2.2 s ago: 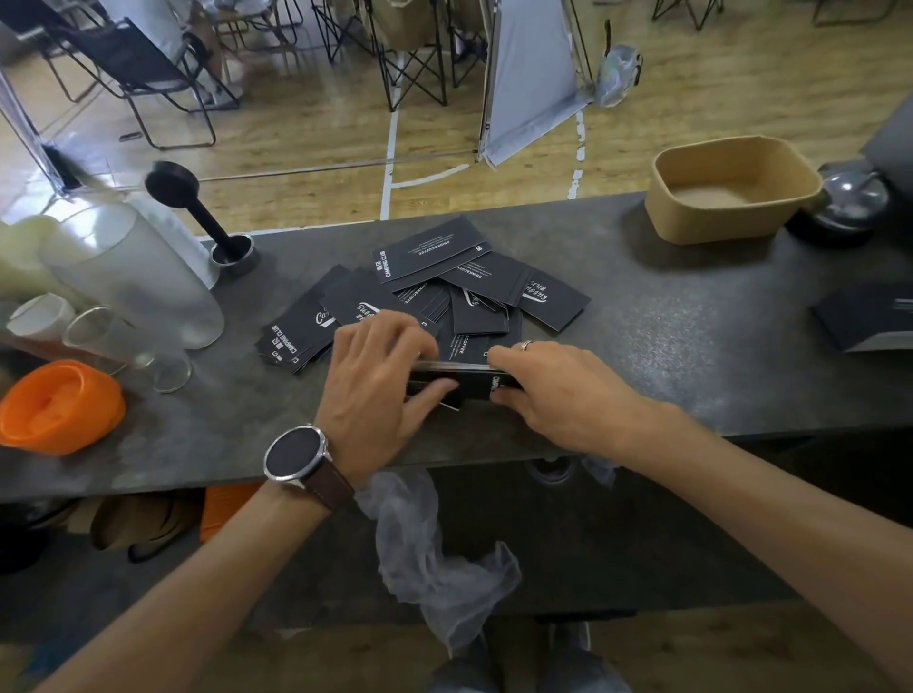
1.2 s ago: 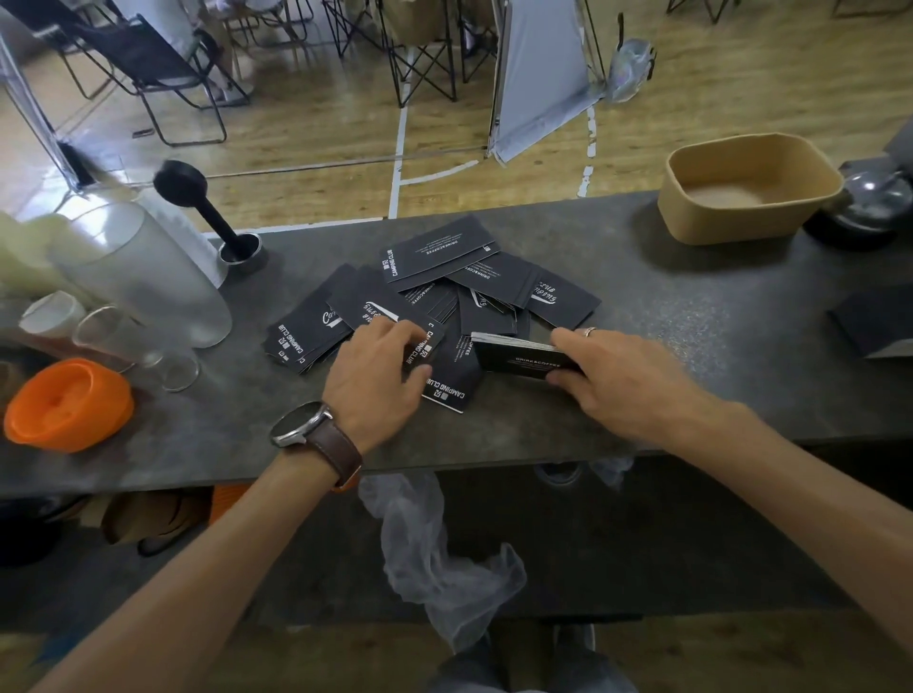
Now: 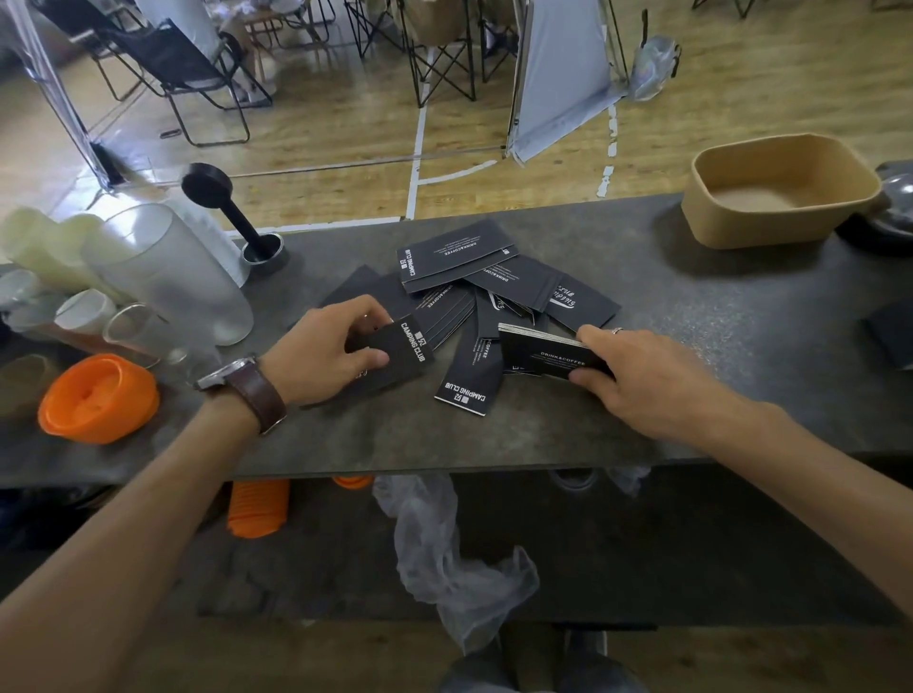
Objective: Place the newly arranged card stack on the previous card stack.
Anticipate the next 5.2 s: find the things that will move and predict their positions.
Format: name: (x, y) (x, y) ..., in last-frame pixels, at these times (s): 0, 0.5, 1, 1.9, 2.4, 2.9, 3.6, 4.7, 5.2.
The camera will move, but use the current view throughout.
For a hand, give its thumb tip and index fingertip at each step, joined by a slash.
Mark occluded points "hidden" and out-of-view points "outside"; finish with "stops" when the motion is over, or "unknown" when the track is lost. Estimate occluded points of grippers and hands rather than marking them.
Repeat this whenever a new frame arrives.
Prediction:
stack of black cards: (549, 353) (537, 350) (539, 357) (530, 362) (539, 357) (521, 373) (534, 380) stops
black printed card: (382, 357) (469, 374) (482, 373) (461, 398) (468, 375) hidden hidden hidden hidden
black card with white logo: (340, 323) (340, 323) (340, 323) (340, 323) (340, 323) (340, 323) (340, 323) (339, 352) (397, 383)
left hand: (387, 361)/(386, 331) (457, 365)/(454, 362) (462, 370)/(476, 351) (400, 353)/(416, 366) (413, 369)/(403, 359) (487, 377)/(481, 328) (434, 364)/(427, 363) (341, 348)/(366, 320) (376, 359)/(386, 356)
right hand: (567, 372)/(588, 364) (555, 368)/(569, 363) (566, 385)/(570, 372) (556, 389)/(554, 375) (556, 385)/(557, 381) (554, 396)/(548, 384) (556, 396)/(556, 380) (558, 395)/(561, 380) (556, 395)/(565, 383)

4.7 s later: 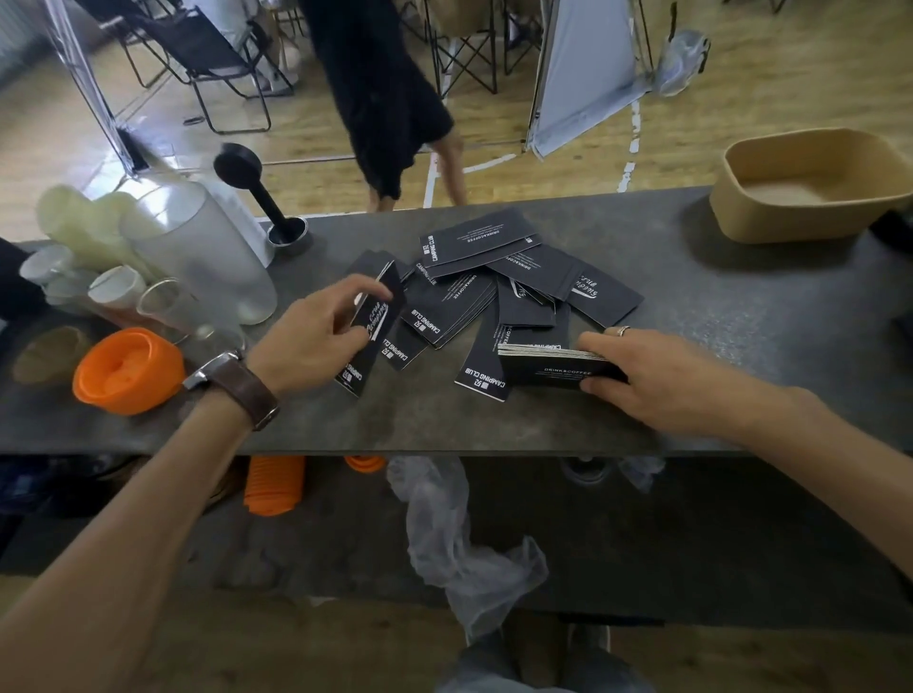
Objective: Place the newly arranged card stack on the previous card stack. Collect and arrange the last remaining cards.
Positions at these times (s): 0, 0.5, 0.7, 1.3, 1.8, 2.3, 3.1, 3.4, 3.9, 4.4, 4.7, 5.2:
stack of black cards: (553, 366) (555, 363) (552, 359) (540, 363) (537, 364) (553, 368) (783, 352) (848, 331) outside outside outside outside
black card with white logo: (371, 326) (426, 355) (475, 380) (477, 371) hidden hidden hidden hidden hidden hidden hidden hidden
left hand: (364, 330)/(390, 303) (399, 341)/(409, 338) (467, 366)/(454, 358) (449, 369)/(417, 316) (513, 369)/(520, 341) (528, 370)/(514, 349) (755, 356)/(766, 344) (806, 350)/(799, 329) outside outside outside outside
right hand: (578, 383)/(582, 369) (576, 383)/(586, 372) (572, 382)/(593, 374) (543, 379)/(562, 372) (544, 384)/(555, 370) (553, 384)/(572, 367) (790, 368)/(820, 347) (910, 364)/(907, 285) outside outside outside outside

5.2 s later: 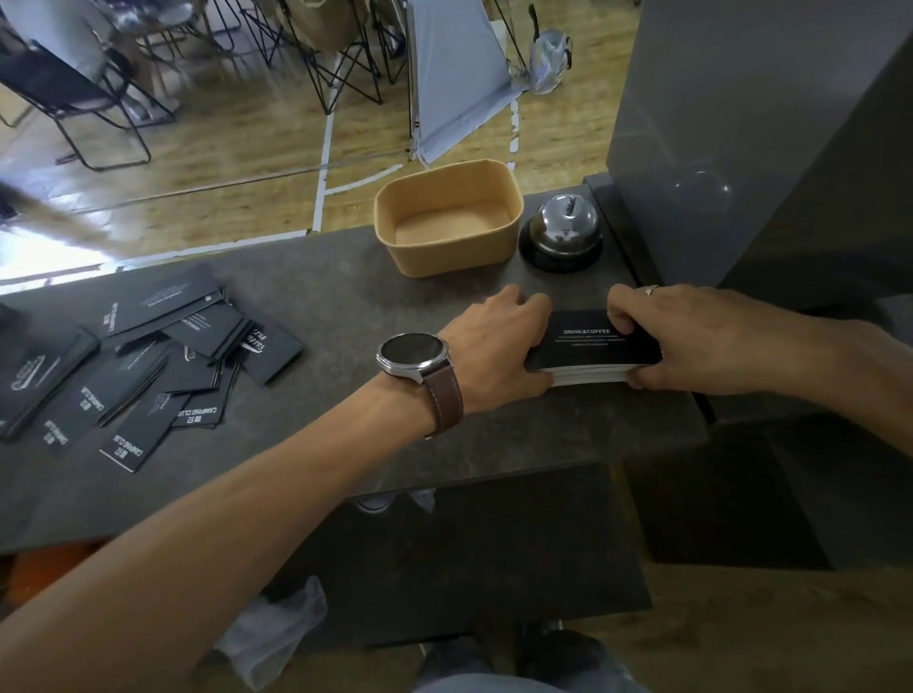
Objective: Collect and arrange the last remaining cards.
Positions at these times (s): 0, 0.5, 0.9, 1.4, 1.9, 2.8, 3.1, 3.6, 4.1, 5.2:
stack of black cards: (588, 340) (497, 351) (411, 362) stops
stack of black cards: (161, 296) (161, 296) (163, 296) (170, 292) (205, 383) (278, 406) (277, 405) (278, 414) (277, 413) (282, 405)
black printed card: hidden hidden hidden hidden (96, 327) (215, 314) (178, 313) (166, 404) (149, 396) hidden
black printed card: hidden hidden hidden hidden hidden hidden hidden (134, 329) (134, 329) (214, 316)
left hand: (557, 383)/(534, 335) (236, 380)/(211, 377) (121, 331)/(108, 327) (135, 338)/(106, 331) (128, 393)/(106, 364) (172, 337)/(202, 297) (170, 362)/(157, 308) (197, 401)/(224, 413) (168, 385)/(183, 399) (192, 328)/(200, 290)
right hand: (619, 385)/(624, 337) (376, 376)/(387, 341) (160, 318)/(176, 304) (164, 312)/(176, 299) (200, 381)/(197, 386) (288, 413)/(282, 412) (291, 411)/(282, 413) (228, 424)/(258, 433) (257, 420)/(260, 422) (282, 417)/(290, 415)

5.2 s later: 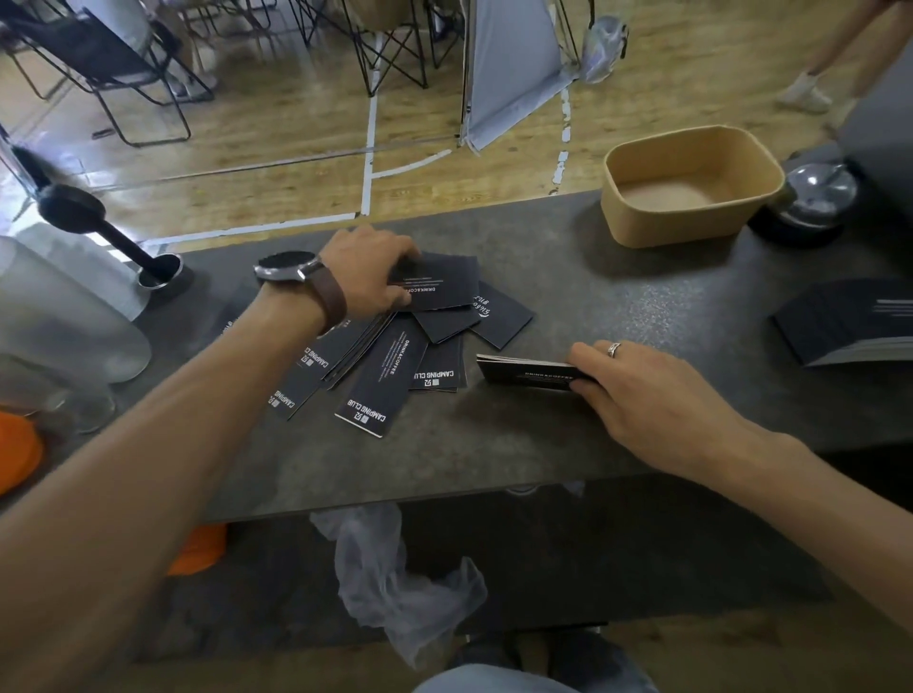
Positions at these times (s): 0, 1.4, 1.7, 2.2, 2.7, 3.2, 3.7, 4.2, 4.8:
black printed card: (432, 280) (399, 358) (399, 361) (435, 358) hidden hidden hidden hidden hidden
black printed card: hidden hidden hidden (404, 273) (404, 273) (404, 273) (417, 266) (374, 400) (365, 377)
left hand: (411, 291)/(413, 253) (432, 350)/(462, 290) (428, 355)/(445, 294) (369, 347)/(353, 347) (476, 372)/(459, 349) (484, 346)/(479, 354) (378, 291)/(378, 269) (394, 363)/(330, 379) (324, 384)/(363, 325)

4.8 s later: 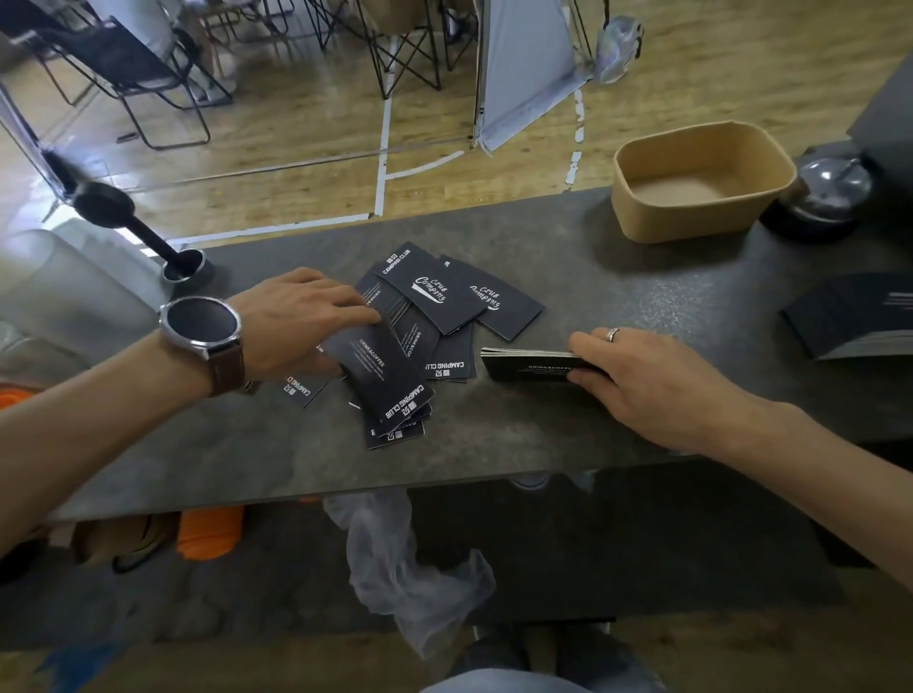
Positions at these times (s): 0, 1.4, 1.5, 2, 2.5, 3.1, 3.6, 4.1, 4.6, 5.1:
black printed card: (378, 366) (390, 382) (383, 377) (372, 367) (404, 375) hidden hidden hidden hidden hidden
black printed card: hidden hidden hidden hidden (407, 412) (407, 412) (407, 412) (372, 384) hidden hidden
black printed card: hidden hidden hidden hidden (378, 423) (378, 423) (378, 423) (378, 423) (376, 403) (374, 387)
left hand: (339, 373)/(376, 317) (370, 363)/(416, 335) (347, 368)/(400, 325) (331, 377)/(368, 324) (364, 391)/(375, 330) (490, 351)/(486, 332) (403, 335)/(425, 327) (334, 371)/(339, 336) (492, 351)/(486, 332) (333, 372)/(371, 326)
right hand: (570, 371)/(583, 369) (554, 378)/(567, 372) (555, 378)/(569, 372) (556, 379)/(569, 372) (556, 371)/(573, 370) (543, 370)/(577, 366) (553, 368)/(576, 359) (552, 364)/(575, 356) (549, 371)/(576, 357) (555, 365)/(577, 356)

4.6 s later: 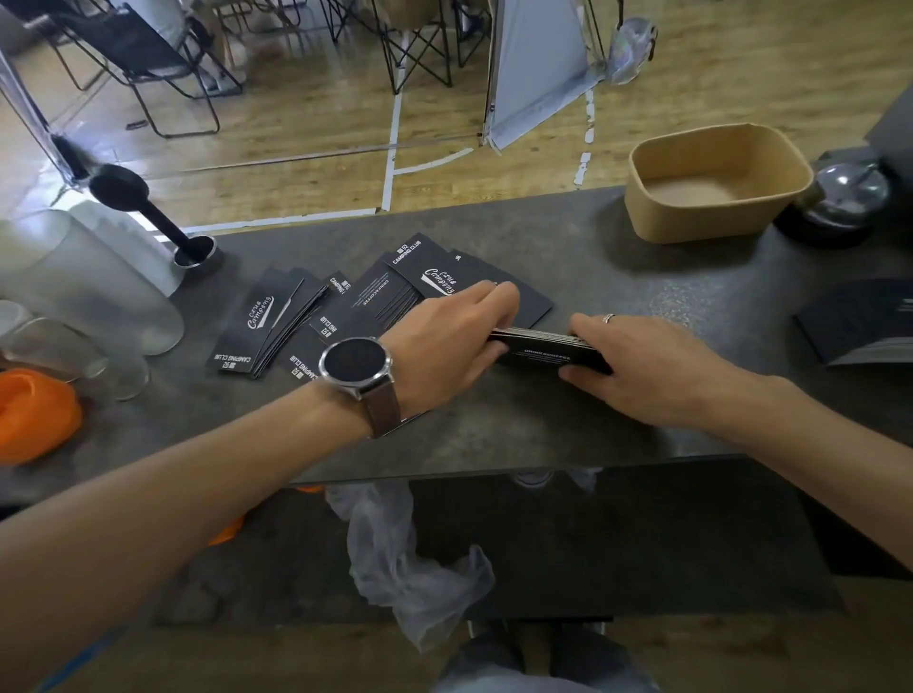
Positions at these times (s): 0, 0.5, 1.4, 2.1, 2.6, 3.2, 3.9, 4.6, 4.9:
stack of black cards: (545, 347) (539, 344) (567, 348) (572, 345) (593, 335) (803, 296) outside outside outside
left hand: (503, 346)/(498, 326) (342, 362)/(381, 319) (546, 356)/(543, 324) (541, 351)/(538, 327) (556, 348)/(548, 324) (763, 356)/(743, 255) outside (877, 343)/(881, 300) (873, 342)/(884, 299)
right hand: (559, 368)/(587, 355) (565, 363)/(588, 354) (577, 367)/(585, 358) (579, 357)/(587, 348) (615, 367)/(617, 309) (856, 350)/(848, 285) outside outside outside

